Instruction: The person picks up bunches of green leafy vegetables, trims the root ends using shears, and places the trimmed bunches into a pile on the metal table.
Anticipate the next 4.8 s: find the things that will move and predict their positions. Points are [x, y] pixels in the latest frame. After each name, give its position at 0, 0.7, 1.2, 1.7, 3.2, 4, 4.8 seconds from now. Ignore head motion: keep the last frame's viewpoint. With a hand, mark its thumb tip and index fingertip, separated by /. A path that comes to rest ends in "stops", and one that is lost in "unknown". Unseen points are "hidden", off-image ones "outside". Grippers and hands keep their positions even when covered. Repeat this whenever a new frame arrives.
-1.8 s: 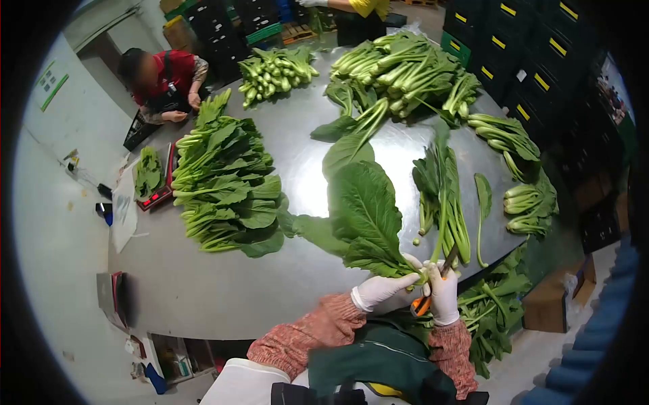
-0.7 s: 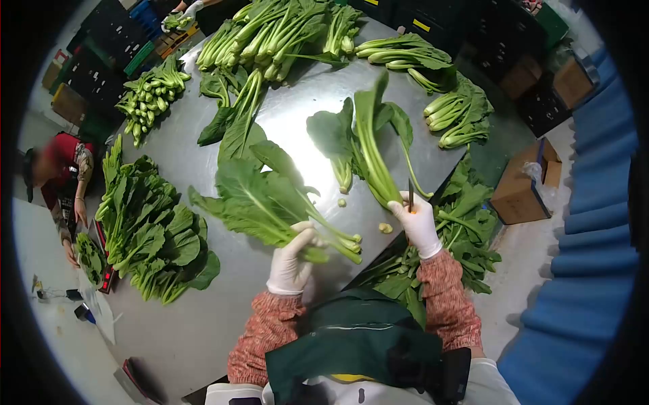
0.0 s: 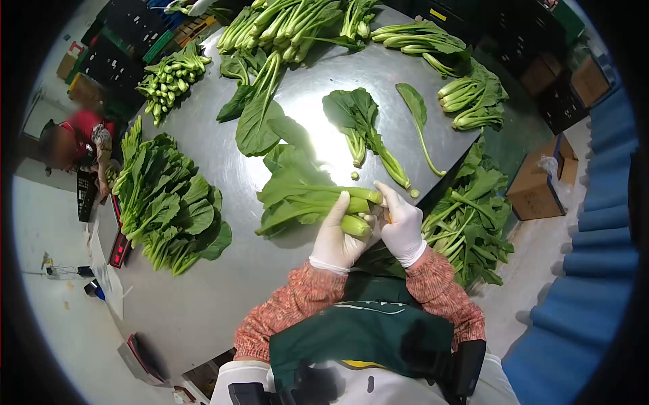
orange-handled cutter: [386, 215] [382, 224] [377, 232] [380, 231] [386, 221] [394, 213] [396, 196]
bunch of leafy greens: [309, 202] [285, 159] [299, 175] [317, 176] [292, 192] [300, 178] [109, 210]
left hand: [343, 195]/[354, 191] [340, 213]/[338, 196] [339, 210]/[338, 202] [341, 219]/[343, 204] [323, 195]/[335, 190] [348, 216]/[349, 201] [136, 228]/[122, 222]
right hand: [386, 210]/[379, 186] [355, 234]/[365, 213] [348, 234]/[366, 221] [353, 231]/[357, 219] [374, 215]/[370, 190] [371, 214]/[368, 214] [386, 199]/[386, 194]

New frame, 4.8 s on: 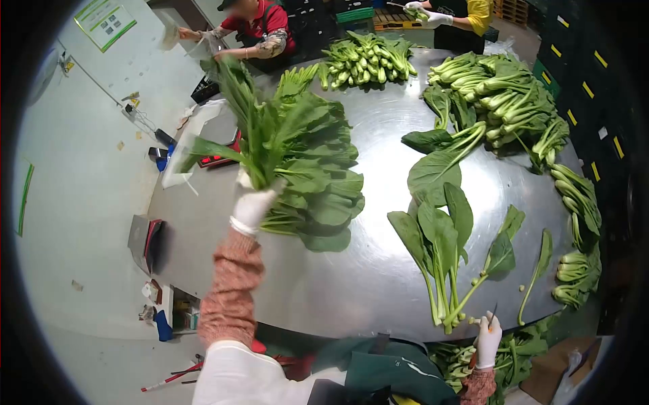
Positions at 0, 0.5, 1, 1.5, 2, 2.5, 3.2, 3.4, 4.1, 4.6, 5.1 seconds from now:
orange-handled cutter: [491, 322] [476, 290] [473, 346] [468, 380] [524, 375] [494, 391] [558, 306] [557, 306] [522, 322] [502, 303] [507, 334]
bunch of leafy greens: [259, 137] [302, 139] hidden hidden hidden hidden hidden hidden hidden hidden hidden
handful of loose leaves: [438, 243] [438, 243] [492, 251] [517, 350] [523, 364] hidden hidden hidden hidden hidden hidden
bundle of long-stalked greens: [578, 197] [578, 197] [578, 197] [578, 197] [578, 197] [578, 197] [584, 206] [588, 231] [547, 258] [484, 280] [484, 280]
bundle of pale-stalked greens: [576, 277] [576, 277] [576, 277] [576, 277] [576, 277] [576, 277] [580, 272] [578, 276] [551, 275] [514, 254] [511, 242]
left hand: [283, 183]/[271, 164] [251, 147]/[263, 125] [350, 195]/[361, 161] [471, 314]/[486, 291] [487, 324]/[503, 303] [523, 277]/[531, 259] [582, 196]/[577, 164] [583, 221]/[580, 207] [523, 284]/[515, 274] [436, 281]/[430, 260] [478, 316]/[482, 300]
right hand: [484, 320]/[485, 314] [459, 287]/[490, 268] [471, 272]/[495, 262] [501, 356]/[501, 365] [527, 368]/[541, 370] [521, 376]/[522, 376] [574, 285]/[576, 291] [573, 286]/[576, 291] [538, 294]/[543, 281] [497, 299]/[502, 296] [511, 315]/[508, 304]

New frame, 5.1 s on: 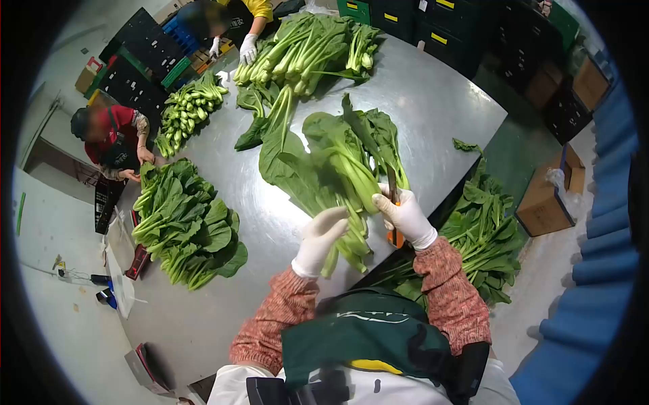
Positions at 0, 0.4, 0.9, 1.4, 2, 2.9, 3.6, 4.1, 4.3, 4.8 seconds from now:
orange-handled cutter: [394, 215] [461, 289] [456, 260] [449, 225] [443, 278] [414, 253] [387, 227] [399, 235] [398, 237] [430, 250]
leafy green plant: [355, 167] [464, 224] [471, 231] hidden hidden hidden hidden hidden hidden hidden
bunch of leafy greens: [386, 147] [386, 147] [388, 148] [358, 191] [395, 206] [292, 198] [320, 189] [350, 207] [357, 210] [323, 181]
left hand: [344, 223]/[343, 209] [379, 245]/[376, 235] [376, 236]/[376, 231] [403, 196]/[405, 193] [436, 220]/[440, 214] [318, 226]/[320, 206] [339, 225]/[342, 221] [370, 208]/[379, 202] [379, 215]/[389, 210] [373, 219]/[370, 206]
right hand: [375, 199]/[369, 193] [468, 263]/[466, 269] [391, 197]/[405, 194] [442, 209]/[442, 197] [443, 241]/[437, 244] [407, 231]/[404, 224] [368, 229]/[368, 225] [404, 234]/[404, 210] [409, 232]/[413, 208] [417, 227]/[414, 229]

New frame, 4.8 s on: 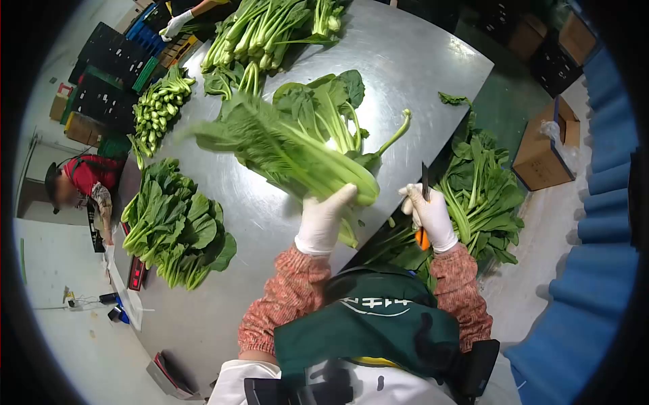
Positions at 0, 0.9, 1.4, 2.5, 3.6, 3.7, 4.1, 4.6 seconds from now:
orange-handled cutter: [424, 218] [367, 214] [374, 224] [360, 191] [343, 154] [350, 159] [392, 187] [383, 177]
bunch of leafy greens: [289, 157] [285, 167] [241, 203] [141, 200] hidden hidden hidden hidden
bunch of leafy greens: hidden hidden hidden hidden hidden [328, 121] [279, 125] [304, 166]
left hand: [352, 191]/[348, 177] [334, 206]/[339, 191] [301, 232]/[296, 215] [141, 228]/[120, 213] [327, 204]/[327, 198] [322, 197]/[323, 190] [333, 146]/[338, 144] [342, 157]/[347, 148]
right hand: [406, 193]/[403, 196] [342, 223]/[347, 208] [381, 177]/[379, 174] [346, 195]/[352, 183] [343, 160]/[358, 156] [351, 154]/[361, 152] [379, 154]/[378, 152] [378, 172]/[378, 149]

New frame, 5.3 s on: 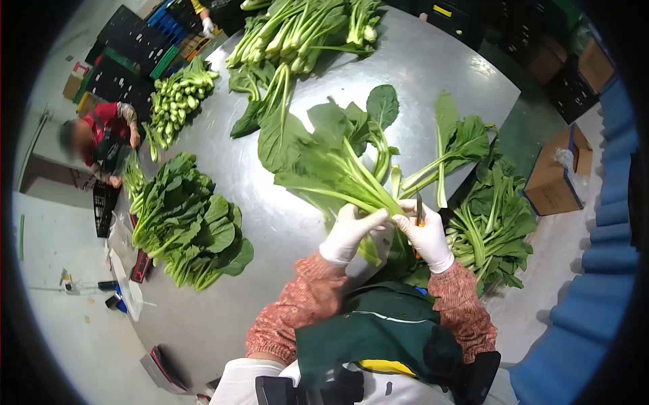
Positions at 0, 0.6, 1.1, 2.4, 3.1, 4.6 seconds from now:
orange-handled cutter: [419, 218] [445, 212] hidden [404, 231] [413, 223] [400, 226]
bunch of leafy greens: [340, 174] [292, 191] [256, 207] [325, 198] [332, 173] [263, 210]
left hand: [383, 214]/[385, 205] [315, 226]/[316, 211] [290, 218]/[288, 216] [352, 198]/[354, 191] [383, 219]/[380, 206] [315, 239]/[313, 233]
right hand: [395, 216]/[398, 204] [450, 177]/[448, 174] [372, 181]/[379, 175] [400, 226]/[398, 206] [388, 234]/[390, 219] [383, 212]/[380, 216]

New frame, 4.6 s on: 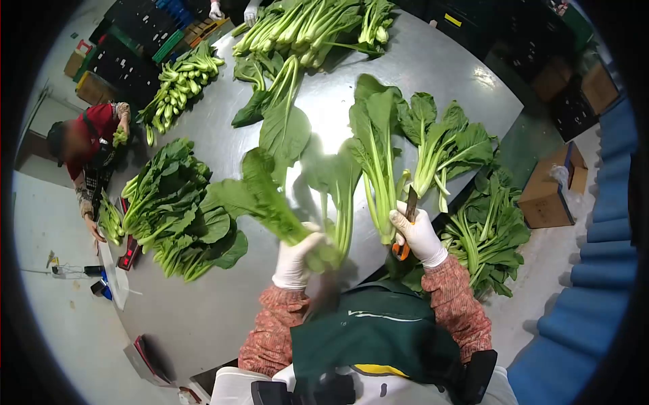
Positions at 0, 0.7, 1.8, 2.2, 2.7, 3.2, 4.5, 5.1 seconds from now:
orange-handled cutter: [406, 228] [419, 202] [399, 245] [416, 249] [381, 221] [352, 248] [408, 227] [404, 256]
bunch of leafy greens: [269, 202] [305, 208] [309, 182] [289, 186] [208, 255] [215, 264] stops
leafy green plant: [340, 197] [340, 197] [340, 197] [340, 197] [340, 197] [301, 184] [296, 187] [227, 212]
left hand: [319, 236]/[317, 230] [329, 202]/[349, 200] [363, 232]/[363, 215] [347, 240]/[347, 222] [197, 286]/[181, 267] [249, 262]/[239, 248] [364, 200]/[360, 190] [345, 227]/[340, 202]
right hand: [390, 213]/[385, 216] [411, 197]/[413, 200] [382, 228]/[387, 228] [405, 212]/[402, 218] [373, 219]/[370, 204] [345, 250]/[348, 236] [395, 221]/[393, 200] [397, 214]/[389, 217]

